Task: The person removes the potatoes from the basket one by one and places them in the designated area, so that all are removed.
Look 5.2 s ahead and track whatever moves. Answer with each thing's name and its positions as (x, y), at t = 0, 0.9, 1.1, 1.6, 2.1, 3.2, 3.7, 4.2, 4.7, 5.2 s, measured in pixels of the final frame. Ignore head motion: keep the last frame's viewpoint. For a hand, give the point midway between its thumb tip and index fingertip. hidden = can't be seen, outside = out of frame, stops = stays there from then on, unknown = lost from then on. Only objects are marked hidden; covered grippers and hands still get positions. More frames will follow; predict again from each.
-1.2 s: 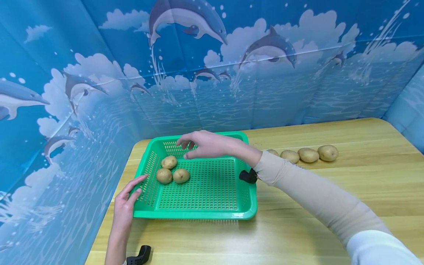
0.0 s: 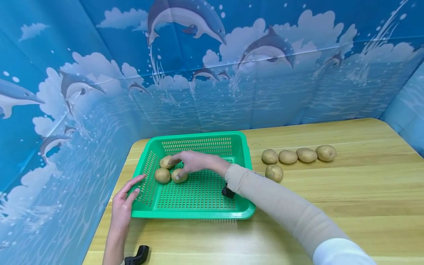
plump yellow-brown potato: (180, 176) (178, 175) (178, 173) (174, 164) (170, 155) (167, 147) (180, 156) (202, 159) (224, 165) (239, 168)
right hand: (178, 171) (182, 177) (181, 175) (178, 167) (174, 156) (171, 148) (184, 159) (206, 162) (227, 167) (243, 170)

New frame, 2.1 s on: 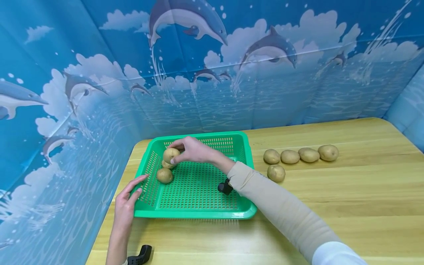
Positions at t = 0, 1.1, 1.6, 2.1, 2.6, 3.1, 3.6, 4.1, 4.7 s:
plump yellow-brown potato: (172, 155) (169, 149) (181, 157) (203, 160) (225, 166) (240, 170) (259, 170) (279, 171) (294, 175)
right hand: (175, 156) (172, 150) (185, 160) (207, 163) (228, 168) (244, 171) (263, 171) (283, 170) (297, 174)

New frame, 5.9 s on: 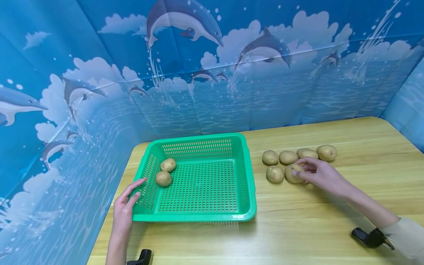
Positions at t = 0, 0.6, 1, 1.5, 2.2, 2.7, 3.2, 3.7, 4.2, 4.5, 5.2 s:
right hand: (301, 168) (302, 166) (302, 167) (302, 168) (305, 165) (290, 164) (266, 167) (248, 168) (227, 163) (212, 158) (184, 149)

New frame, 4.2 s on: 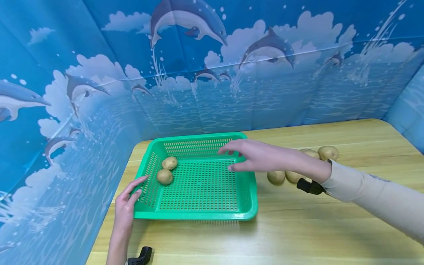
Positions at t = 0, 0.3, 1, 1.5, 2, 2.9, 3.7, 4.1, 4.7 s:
right hand: (230, 162) (215, 157) (186, 147) (176, 152) (171, 154) (173, 162) (174, 168) (176, 167) (174, 162)

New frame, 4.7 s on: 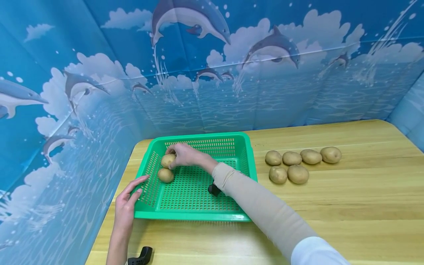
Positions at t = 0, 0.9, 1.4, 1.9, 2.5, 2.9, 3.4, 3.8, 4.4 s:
pale oval potato: (170, 160) (163, 144) (167, 144) (168, 146) (169, 151) (178, 153) (193, 157) (212, 161) (242, 164)
right hand: (174, 162) (168, 146) (171, 146) (173, 149) (176, 155) (185, 157) (199, 161) (218, 166) (248, 168)

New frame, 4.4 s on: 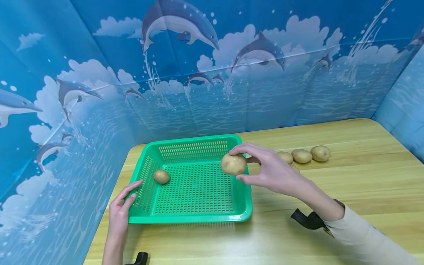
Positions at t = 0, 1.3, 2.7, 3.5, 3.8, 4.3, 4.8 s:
pale oval potato: (234, 163) (288, 172) (313, 172) (312, 171) (310, 170) (310, 170) hidden
right hand: (240, 167) (292, 174) (317, 172) (318, 170) (321, 166) (294, 164) (273, 160)

